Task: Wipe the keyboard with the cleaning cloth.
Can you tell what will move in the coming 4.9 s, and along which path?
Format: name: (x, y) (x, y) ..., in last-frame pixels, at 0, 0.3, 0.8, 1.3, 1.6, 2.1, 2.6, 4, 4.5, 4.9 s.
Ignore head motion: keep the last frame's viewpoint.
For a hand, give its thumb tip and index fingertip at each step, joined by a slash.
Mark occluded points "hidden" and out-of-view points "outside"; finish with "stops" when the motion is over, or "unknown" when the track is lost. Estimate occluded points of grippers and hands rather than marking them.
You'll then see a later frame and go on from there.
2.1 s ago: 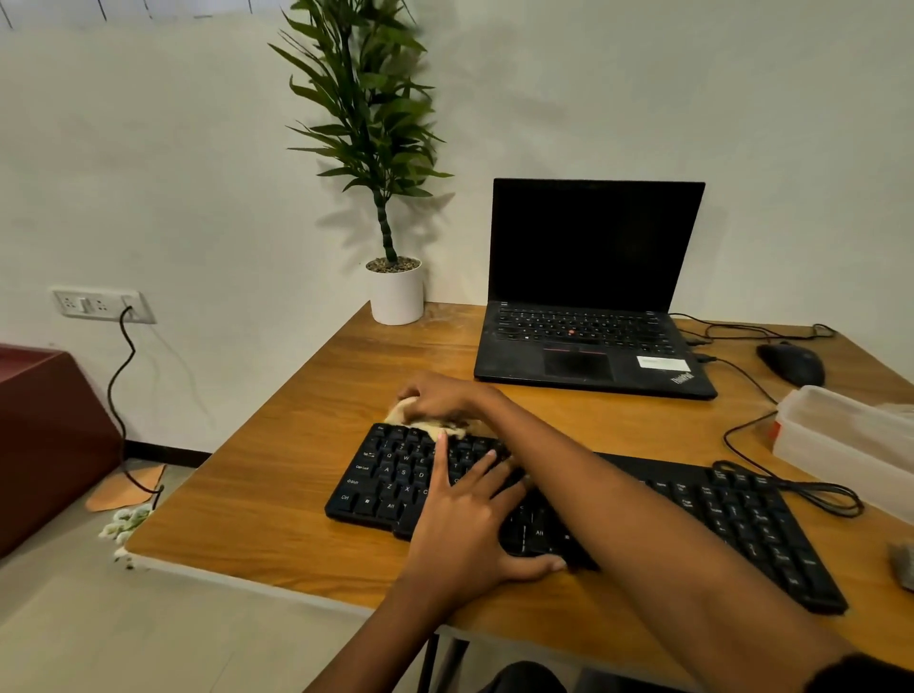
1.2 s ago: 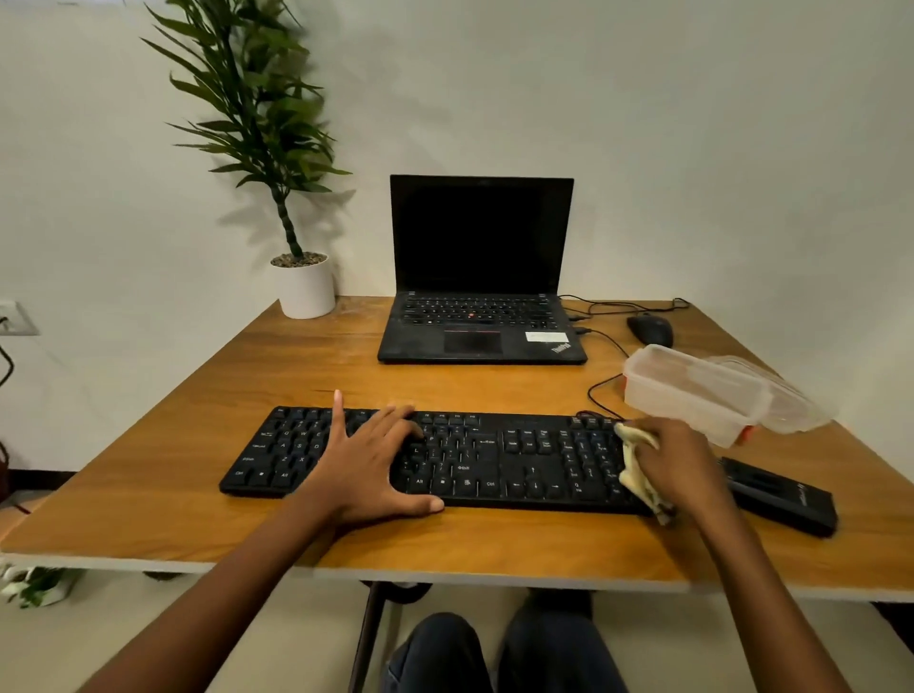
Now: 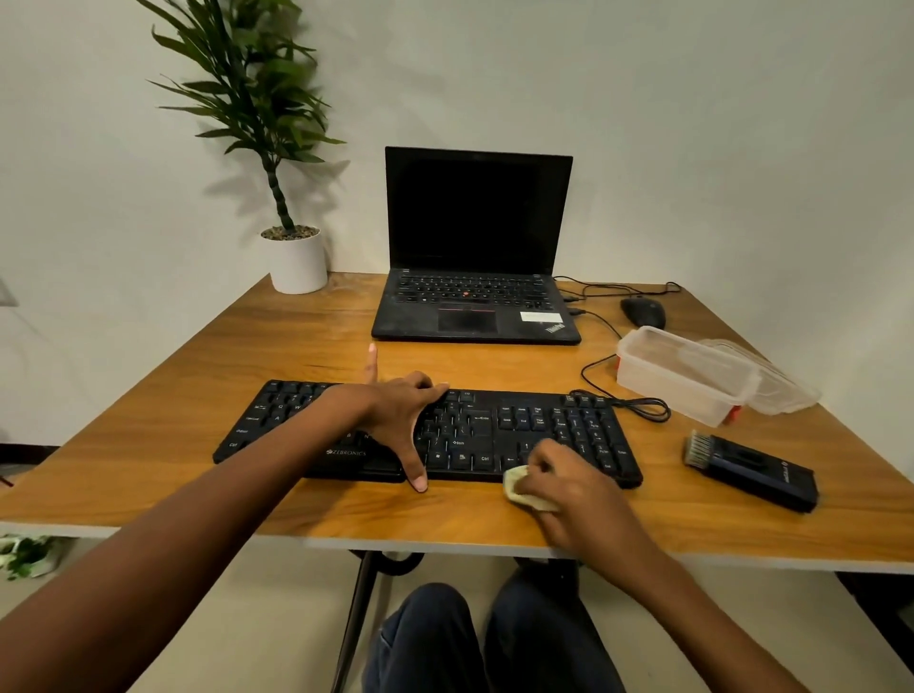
yellow cleaning cloth: (524, 489) (597, 495) (536, 482) (506, 485) (532, 487) (431, 477) (441, 479) (433, 479) (465, 476) (409, 479)
left hand: (430, 476)/(446, 372) (427, 478)/(449, 375) (427, 479)/(451, 378) (427, 479)/(453, 377) (428, 478)/(452, 376) (424, 474)/(455, 374) (368, 471)/(403, 363) stops
right hand: (530, 516)/(521, 499) (603, 546)/(587, 501) (529, 504)/(525, 476) (488, 516)/(493, 480) (521, 527)/(522, 491) (409, 475)/(419, 453) (424, 479)/(424, 452) (429, 488)/(439, 500) (455, 489)/(467, 504) (404, 485)/(404, 485)

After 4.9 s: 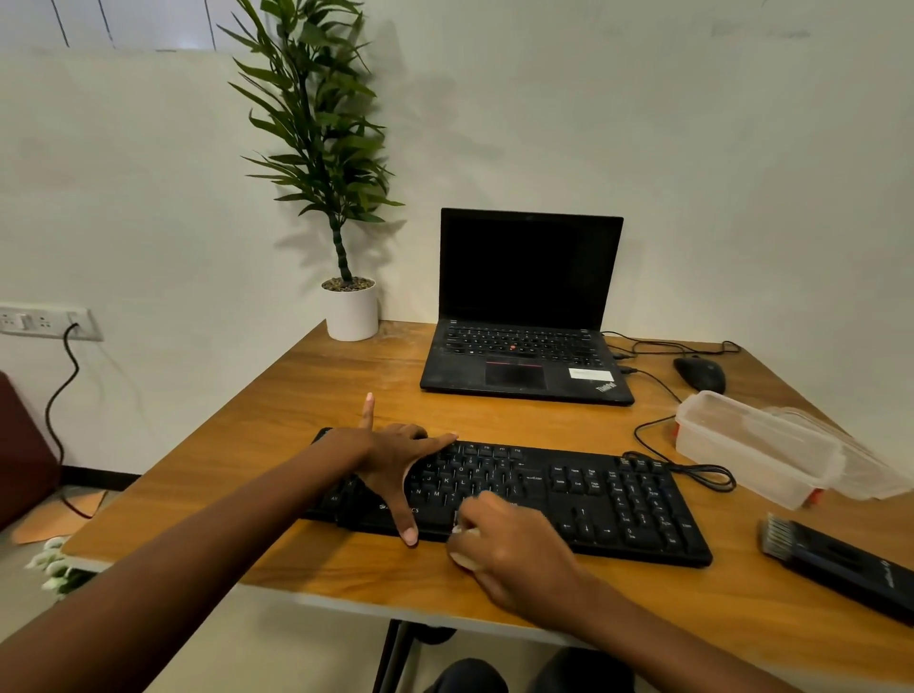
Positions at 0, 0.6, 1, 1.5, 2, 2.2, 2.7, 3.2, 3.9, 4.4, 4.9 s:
yellow cleaning cloth: (460, 546) (432, 547) (359, 536) (339, 536) (434, 546) (413, 547) (364, 550) (344, 504) (329, 542) (328, 536) (303, 528)
left hand: (417, 531)/(456, 423) (328, 411)/(325, 397) (315, 399)/(311, 389) (322, 405)/(312, 383) (327, 410)/(310, 380) (313, 410)/(305, 381) (316, 411)/(303, 380) (312, 487)/(300, 462) (332, 518)/(296, 513) (324, 519)/(297, 507) (301, 511)/(271, 501)
right hand: (455, 552)/(454, 553) (420, 562)/(420, 539) (353, 581)/(355, 541) (344, 558)/(341, 538) (433, 552)/(448, 561) (377, 549)/(386, 554) (381, 575)/(372, 566) (341, 469)/(347, 460) (381, 529)/(381, 440) stops

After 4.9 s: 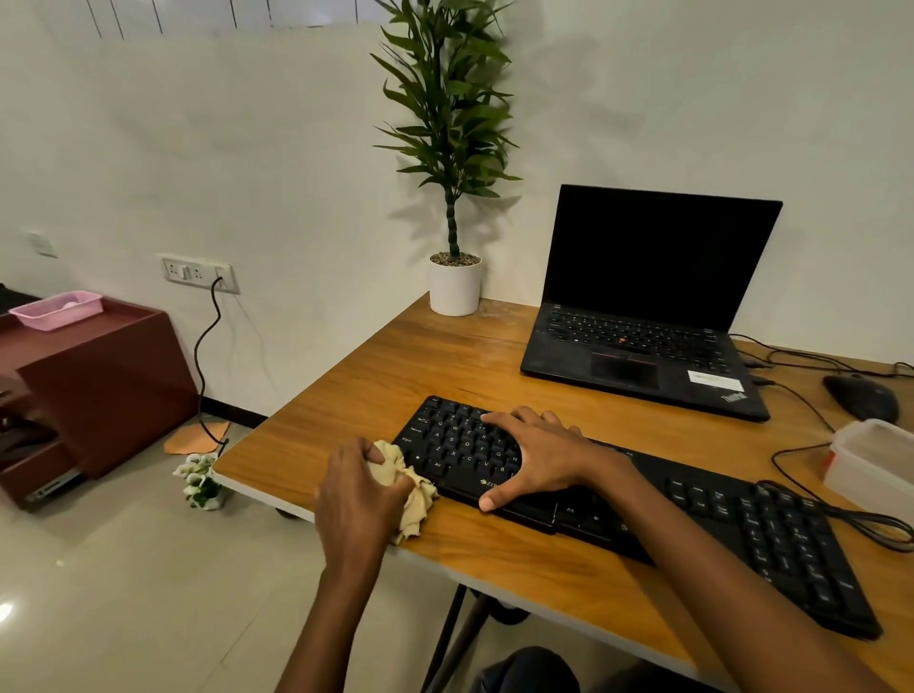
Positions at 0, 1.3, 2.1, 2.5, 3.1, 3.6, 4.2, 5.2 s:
yellow cleaning cloth: (406, 489) (376, 441) (382, 437) (384, 439) (379, 450) (406, 423) (407, 425) (393, 497)
left hand: (404, 473)/(379, 458) (369, 421)/(383, 406) (397, 409)/(402, 410) (401, 409)/(400, 414) (398, 412)/(394, 423) (417, 395)/(409, 406) (416, 395)/(411, 410) (395, 461)/(378, 468)

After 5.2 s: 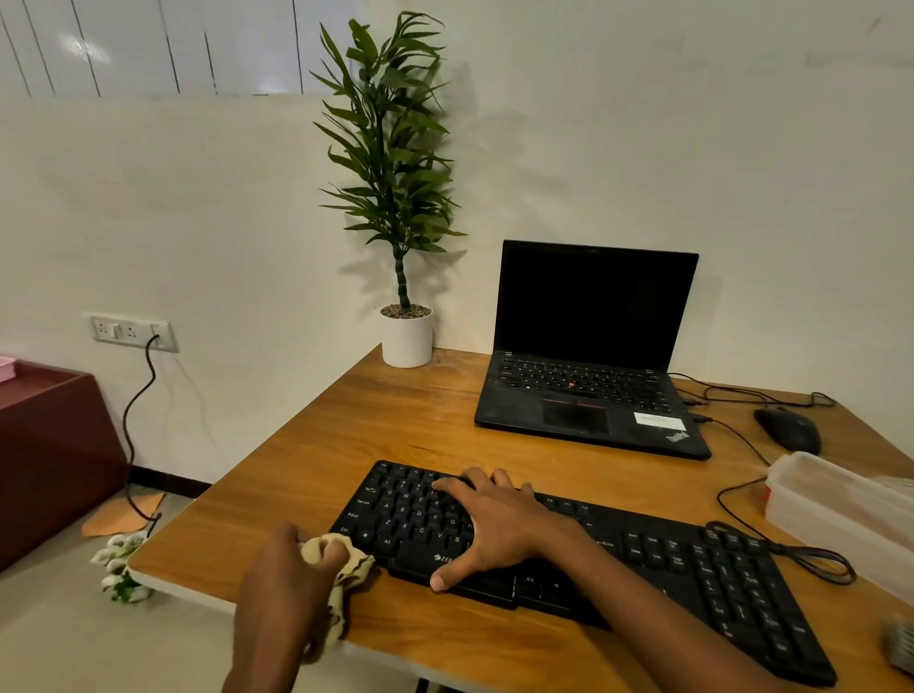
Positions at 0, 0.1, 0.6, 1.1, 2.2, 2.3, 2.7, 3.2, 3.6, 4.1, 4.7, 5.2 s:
yellow cleaning cloth: (340, 579) (368, 586) (383, 596) (450, 493) (393, 453) (399, 454) (430, 456) (414, 467) (408, 472) (426, 458) (370, 511) (363, 530)
left hand: (342, 536)/(322, 547) (358, 538)/(342, 552) (386, 554)/(368, 560) (417, 454)/(449, 449) (389, 567)/(348, 454) (388, 567)/(358, 460) (389, 565)/(379, 469) (394, 563)/(379, 470) (392, 566)/(377, 473) (397, 560)/(379, 469) (392, 558)/(381, 473) (387, 557)/(377, 473)
right hand: (434, 581)/(431, 477) (435, 581)/(432, 477) (435, 582)/(430, 477) (444, 461)/(441, 440) (401, 453)/(377, 454) (409, 454)/(386, 455) (443, 455)/(417, 457) (419, 460)/(409, 469) (417, 463)/(402, 469) (432, 458)/(413, 455) (389, 538)/(370, 526) (380, 544)/(349, 528)

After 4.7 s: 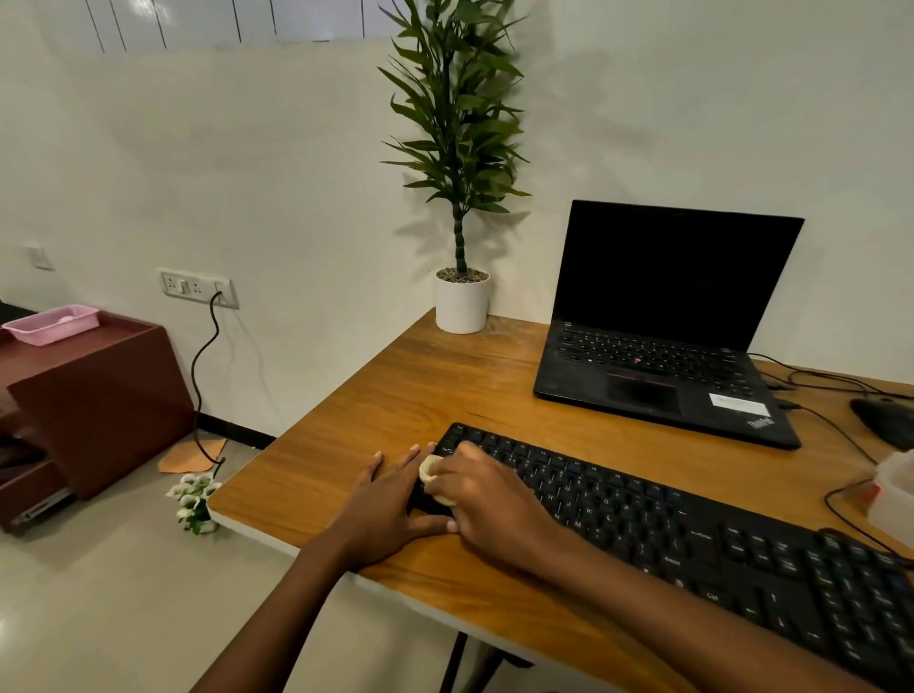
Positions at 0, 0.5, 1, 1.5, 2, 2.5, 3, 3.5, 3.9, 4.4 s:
yellow cleaning cloth: (433, 474) (427, 494) (470, 469) (500, 474) (574, 471) (732, 520) (747, 493) (567, 513) outside outside
right hand: (451, 502)/(432, 488) (444, 507)/(414, 489) (477, 491)/(451, 475) (499, 501)/(475, 479) (572, 470)/(560, 438) (649, 478)/(636, 450) (711, 485)/(709, 454) (526, 509)/(501, 477) outside/(874, 521) outside

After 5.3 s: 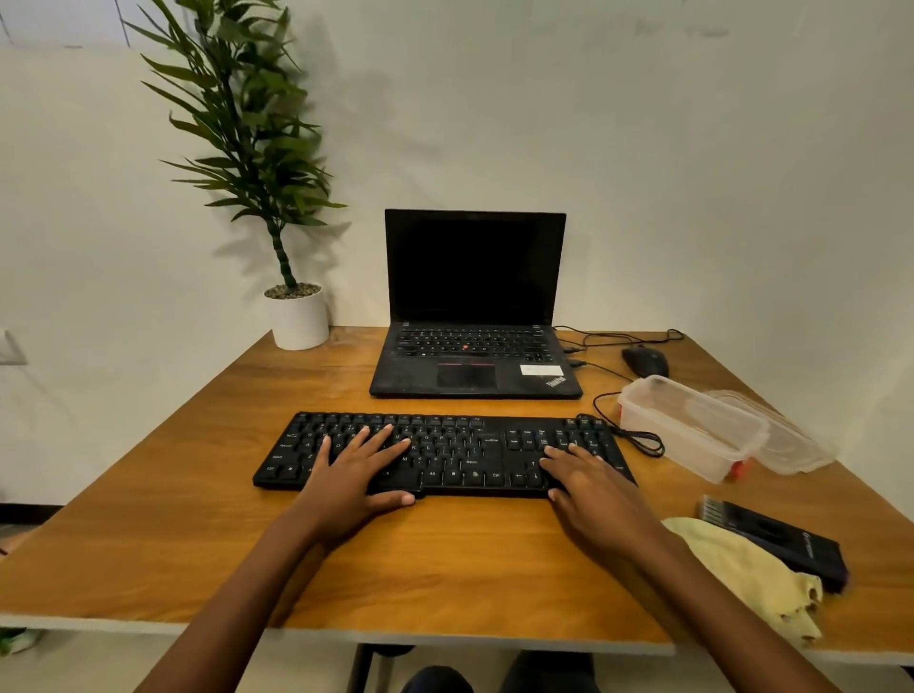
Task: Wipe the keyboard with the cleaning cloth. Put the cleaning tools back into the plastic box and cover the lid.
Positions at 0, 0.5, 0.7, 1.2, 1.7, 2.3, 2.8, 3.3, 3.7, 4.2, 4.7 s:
yellow cleaning cloth: (750, 574) (750, 574) (750, 574) (762, 586) (756, 462) (763, 463) (713, 423) (703, 427) (714, 415) (736, 366) (713, 383)
black external keyboard: (446, 453) (445, 425) stops
left hand: (412, 498)/(410, 430) (425, 460)/(413, 408) (441, 458)/(426, 399) (673, 531)/(661, 520) (698, 411)/(709, 405) (637, 394)/(642, 380) (567, 376)/(644, 414) (609, 399)/(617, 391) (605, 378)/(627, 384) (659, 380)/(652, 338) (652, 368)/(679, 346)
right hand: (545, 481)/(536, 443) (543, 454)/(531, 424) (614, 439)/(603, 421) (755, 590)/(779, 603) (755, 422)/(735, 388) (690, 422)/(690, 409) (689, 402)/(684, 369) (689, 407)/(685, 396) (714, 400)/(715, 395) (729, 399)/(733, 367) (701, 397)/(722, 384)

